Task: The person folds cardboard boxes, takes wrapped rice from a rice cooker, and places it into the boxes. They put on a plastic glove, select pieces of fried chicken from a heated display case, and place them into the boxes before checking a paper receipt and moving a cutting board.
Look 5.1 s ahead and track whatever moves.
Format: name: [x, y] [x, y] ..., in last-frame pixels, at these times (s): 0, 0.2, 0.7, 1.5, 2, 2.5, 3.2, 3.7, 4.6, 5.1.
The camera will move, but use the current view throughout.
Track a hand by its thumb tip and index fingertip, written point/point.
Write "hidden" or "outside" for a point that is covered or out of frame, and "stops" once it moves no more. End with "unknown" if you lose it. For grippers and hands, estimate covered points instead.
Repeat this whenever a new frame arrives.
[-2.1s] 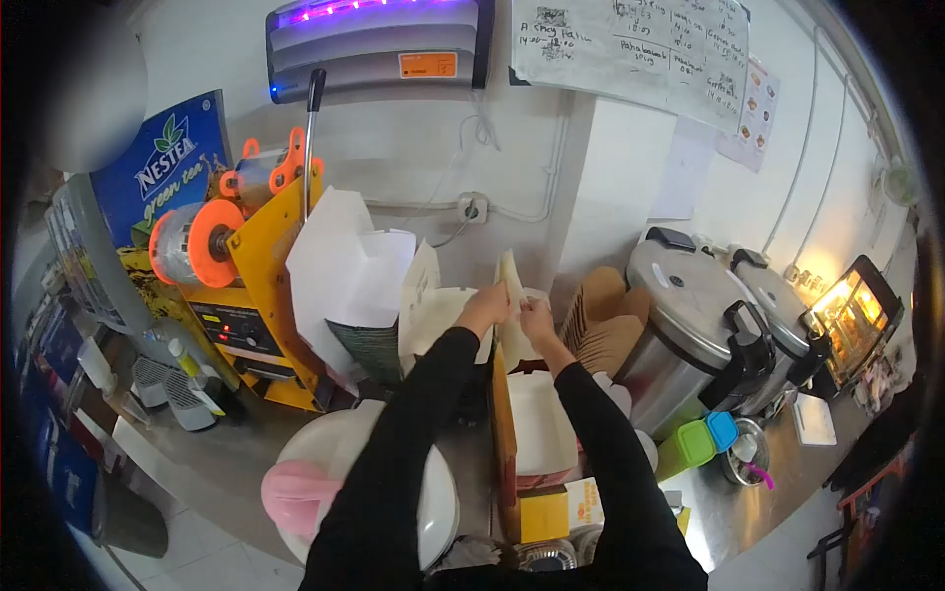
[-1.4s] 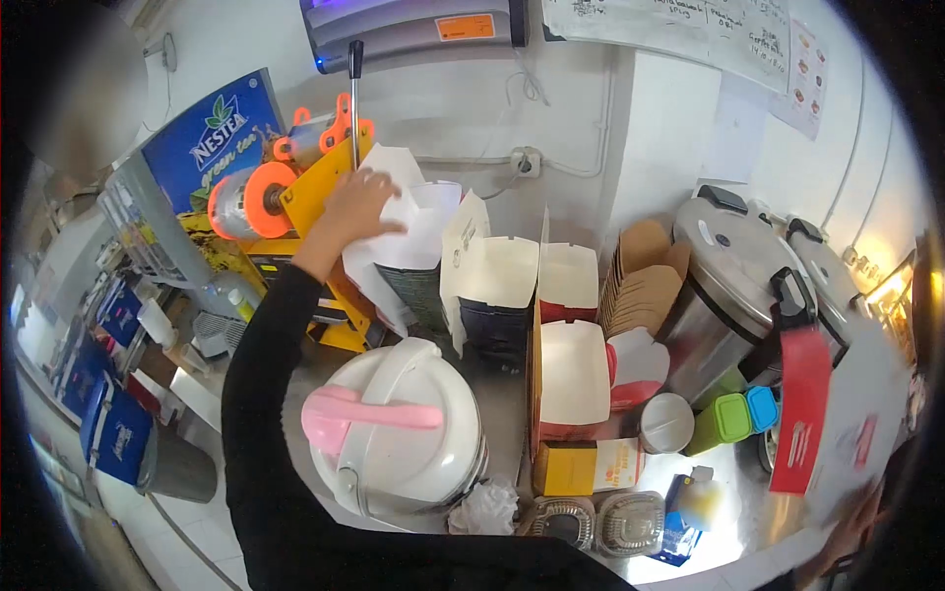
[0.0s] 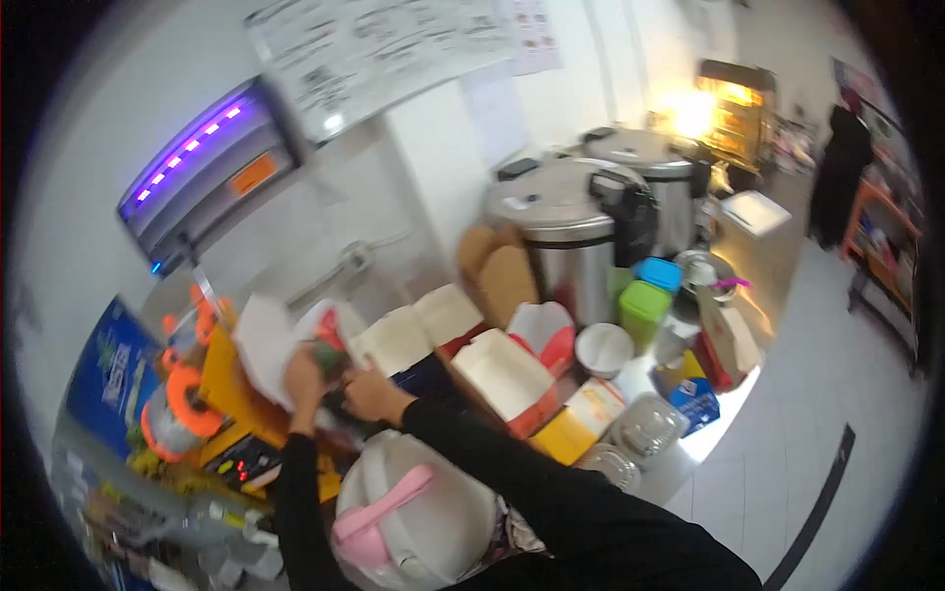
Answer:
small red takeaway box with cream interior: [723, 343] [723, 343] [729, 339] [788, 258] [767, 245] stops
large red and green takeaway box with white interior: [325, 347] [240, 250] [596, 187] [741, 242] stops
steel rice cooker lid with black handle: [558, 195] [558, 195] [558, 195] [558, 195] [568, 197] [567, 172] [523, 138] [528, 151] [551, 138] [584, 179]
paper-wrapped rice ball: hidden hidden hidden hidden hidden hidden hidden hidden [538, 276] [713, 268]
left hand: [308, 351]/[309, 349] [210, 253]/[207, 248] [727, 295]/[703, 250] [753, 267]/[751, 269] [644, 190]/[622, 169] [622, 117]/[598, 110] [545, 64]/[540, 66] [536, 83]/[530, 86] [568, 71]/[559, 75] [599, 170]/[562, 155]
right hand: [348, 407]/[353, 396] [347, 425]/[334, 380] [739, 379]/[740, 348] [790, 266]/[791, 265] [786, 229]/[786, 220] [725, 180]/[722, 176] [578, 172]/[561, 165] [770, 230]/[768, 216] [617, 209]/[594, 207] [750, 196]/[740, 188]

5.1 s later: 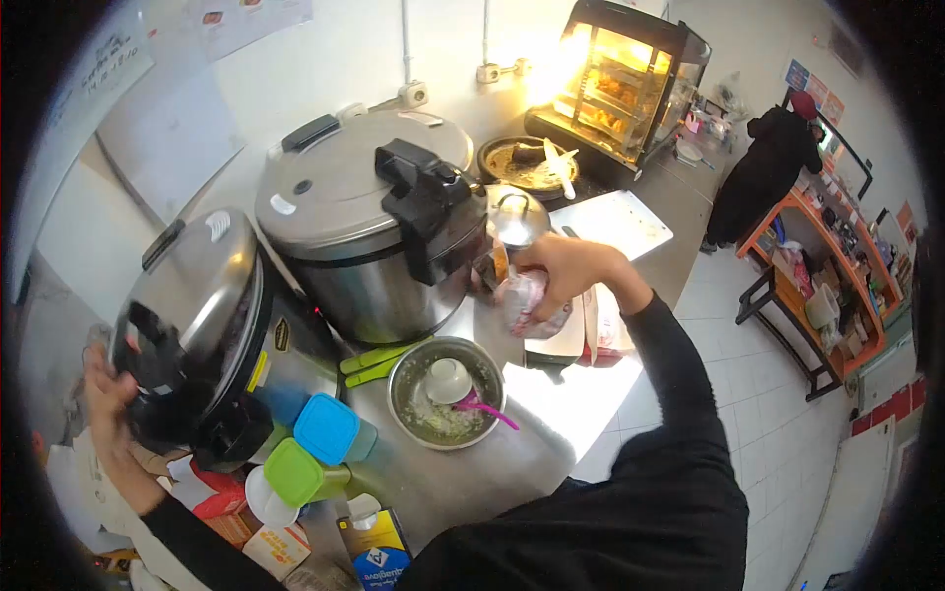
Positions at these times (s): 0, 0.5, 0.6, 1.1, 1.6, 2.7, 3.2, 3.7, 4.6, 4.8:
small red takeaway box with cream interior: [608, 325] [608, 325] [602, 310] [630, 280] [693, 206] [687, 180] stops
large red and green takeaway box with white interior: [552, 328] [552, 328] [548, 312] [605, 279] [658, 190] [659, 173] stops
steel rice cooker lid with black handle: [180, 303] [216, 301] [216, 301] [216, 301] [216, 301] [216, 301] [216, 301] [216, 301] [216, 301] hidden
paper-wrapped rice ball: hidden hidden [556, 346] [682, 184] stops
paper-wrapped rice ball: [527, 300] [588, 334] [639, 213] stops
left hand: [123, 376]/[99, 337] [548, 376]/[526, 373] [540, 352]/[517, 362] [574, 311]/[570, 315] [643, 203]/[636, 203] [661, 184]/[657, 182] [699, 168]/[697, 165] [706, 167]/[705, 163] [683, 172]/[681, 171] [685, 174]/[683, 172]
right hand: [534, 322]/[522, 285] [602, 314]/[596, 303] [634, 325]/[632, 306] [671, 299]/[668, 289] [698, 216]/[696, 212] [648, 178]/[637, 177] [673, 156]/[668, 158] [690, 136]/[682, 137] [688, 152]/[678, 151] [677, 166]/[670, 165]

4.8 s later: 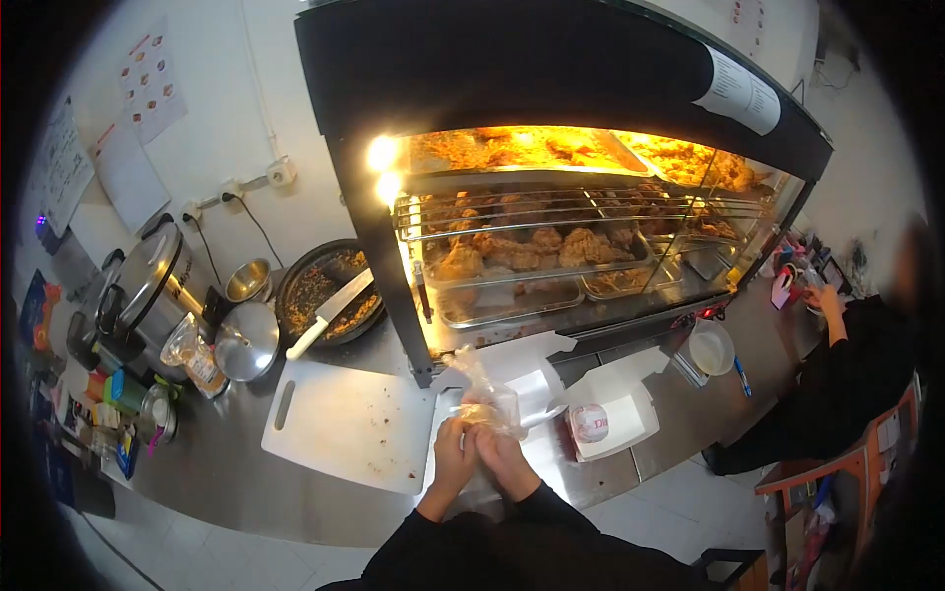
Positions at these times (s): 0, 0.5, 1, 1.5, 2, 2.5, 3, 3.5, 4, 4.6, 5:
large red and green takeaway box with white interior: [520, 380] [520, 380] [520, 380] [520, 380] [520, 380] [520, 380] [511, 402] stops
fried chicken piece: hidden hidden hidden hidden [506, 297] [542, 307] [545, 293] [539, 310] [544, 238] stops
fried chicken drumstick: hidden hidden hidden hidden hidden hidden hidden hidden [518, 298] [548, 297] [567, 309]
left hand: [476, 435]/[474, 430] [504, 459]/[504, 460] [402, 432]/[402, 430] [396, 450]/[398, 448] [413, 490]/[413, 484] [439, 450]/[437, 436] [465, 420]/[471, 415] [462, 433]/[467, 425] stops
right hand: [487, 409]/[479, 398] [503, 371]/[475, 345] [449, 305]/[448, 291] [553, 306]/[555, 300] [517, 339]/[509, 333] [536, 323]/[539, 311] [553, 308]/[557, 300] [554, 325]/[556, 299] [532, 275]/[553, 254] [563, 294]/[556, 294] [596, 302]/[572, 301]

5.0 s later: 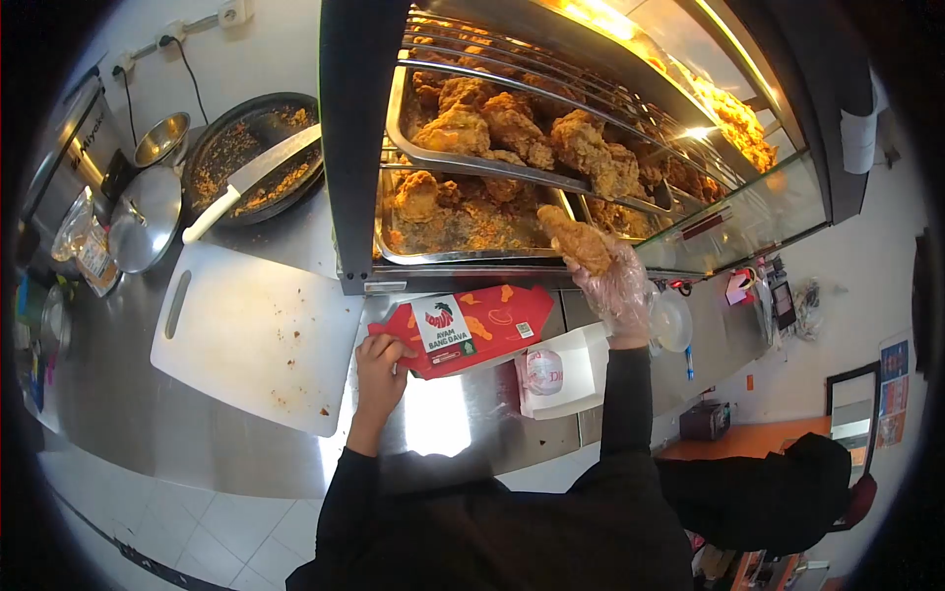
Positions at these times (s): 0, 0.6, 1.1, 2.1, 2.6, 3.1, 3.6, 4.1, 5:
large red and green takeaway box with white interior: [461, 329] [461, 331] [457, 330] [461, 329] [452, 330] [453, 327] [449, 332] [441, 336] [449, 333]
fried chicken drumstick: [576, 239] [560, 215] [510, 187] [570, 330] stops
fried chicken piece: [418, 197] [418, 197] [418, 197] [418, 197] [418, 197] [442, 236] [491, 104] [425, 227] [457, 243]
right hand: [616, 243]/[582, 231] [560, 230]/[569, 219] [537, 215]/[532, 213] [657, 185]/[666, 158] [489, 245]/[477, 214] [458, 251]/[448, 211] [475, 152]/[489, 103] [458, 250]/[440, 215] [465, 274]/[430, 247]

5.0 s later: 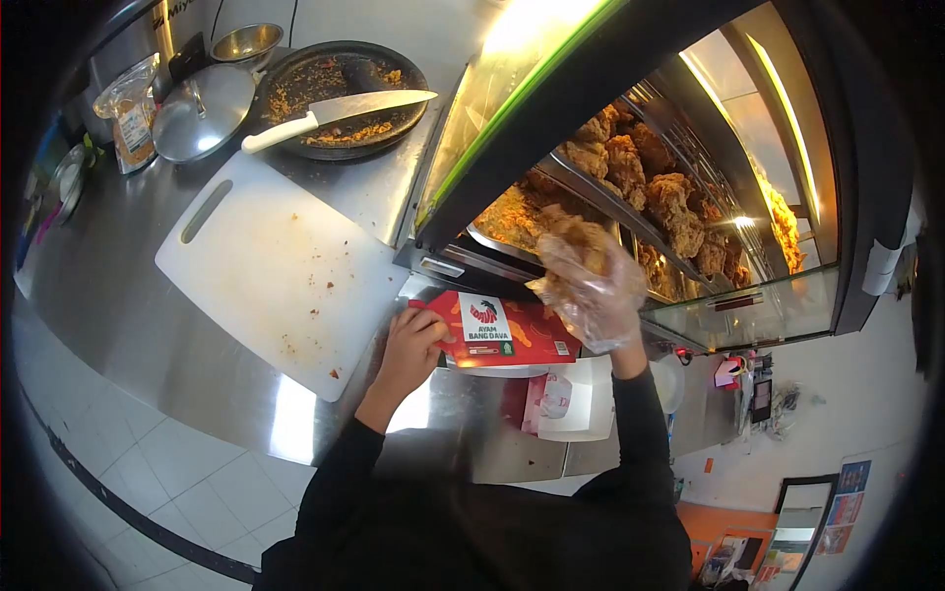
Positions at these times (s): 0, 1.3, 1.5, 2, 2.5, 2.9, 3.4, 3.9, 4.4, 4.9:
large red and green takeaway box with white interior: [498, 331] [484, 335] [437, 322] stops
fried chicken piece: hidden hidden [596, 249] [596, 249] [596, 249] hidden hidden hidden [600, 243] [729, 267]
steel tray of fried chicken and crumbs: [539, 229] [547, 251] [551, 288] [578, 299] [571, 297] [565, 291] [561, 308] [565, 308] [574, 310] [580, 309]
left hand: [435, 344]/[444, 339] [449, 357]/[449, 350] [478, 367]/[458, 366] [486, 396]/[470, 408] [484, 376]/[465, 392] [483, 375]/[466, 388] [486, 408]/[471, 417] [485, 409]/[474, 414] [481, 405]/[466, 411] [481, 402]/[467, 410]
right hand: [562, 279]/[551, 243] [551, 316]/[546, 302] [548, 386]/[534, 355] [529, 304]/[524, 264] [538, 285]/[524, 230] [637, 176]/[638, 132] [612, 173]/[615, 146] [611, 255]/[628, 193] [607, 283]/[611, 240] [715, 267]/[751, 266]

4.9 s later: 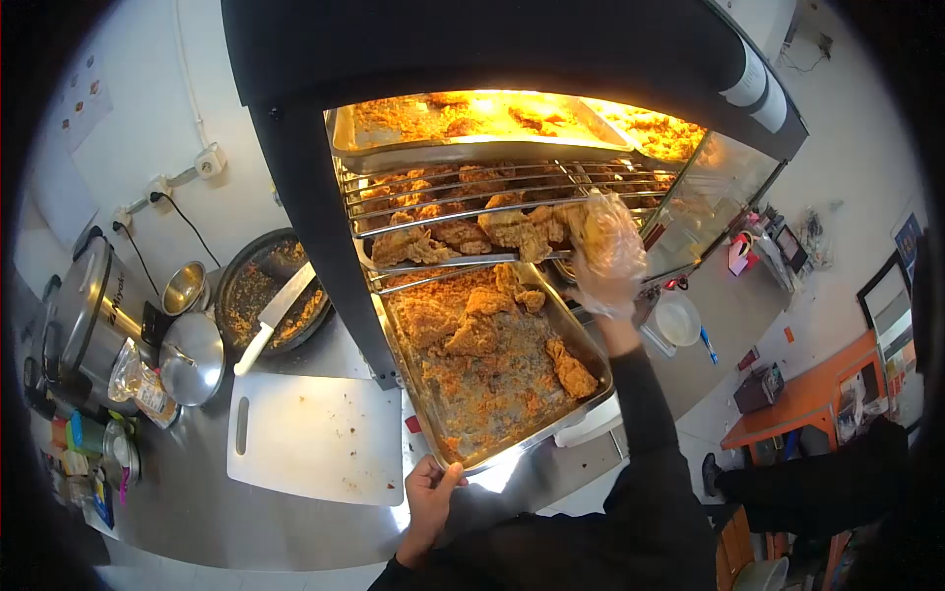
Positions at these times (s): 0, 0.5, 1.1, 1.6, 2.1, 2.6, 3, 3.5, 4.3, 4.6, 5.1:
large red and green takeaway box with white interior: [413, 424] [413, 424] [413, 424] [413, 424] [465, 406] [426, 388] stops
fried chicken piece: [600, 233] [570, 220] [580, 219] [580, 219] [580, 219] hidden hidden hidden hidden hidden hidden
fried chicken chunk: [475, 335] [475, 335] [450, 333] [449, 301] [443, 331] [341, 443] [235, 294] [222, 310] stops
steel tray of fried chicken and crumbs: [492, 362] [491, 366] [484, 362] [474, 330] stops
large knife with white handle: [276, 316] [276, 316] [276, 316] [276, 316] [276, 316] [274, 305] [226, 411] [192, 491] [213, 485] [214, 486] [204, 483]
dark stone pestle: [279, 268] [279, 268] [279, 268] [279, 268] [279, 268] [279, 268] [279, 268] [274, 264] [263, 289] [268, 293] [255, 263]
left hand: [457, 464]/[452, 473] [458, 468]/[457, 469] [453, 456]/[451, 462] [433, 394]/[427, 401] [402, 421]/[406, 402] [262, 352]/[247, 340] [246, 479]/[235, 474] [239, 531]/[234, 539] [249, 536]/[240, 539] [251, 538]/[241, 541] [246, 529]/[237, 538]
right hand: [585, 245]/[613, 220] [572, 229]/[597, 208] [470, 350]/[453, 338] [448, 265]/[433, 268] [471, 305]/[449, 305] [396, 419]/[379, 404] [256, 308]/[246, 286] [263, 277]/[272, 244] [267, 297]/[257, 264] [270, 294]/[264, 271] [238, 303]/[242, 265]

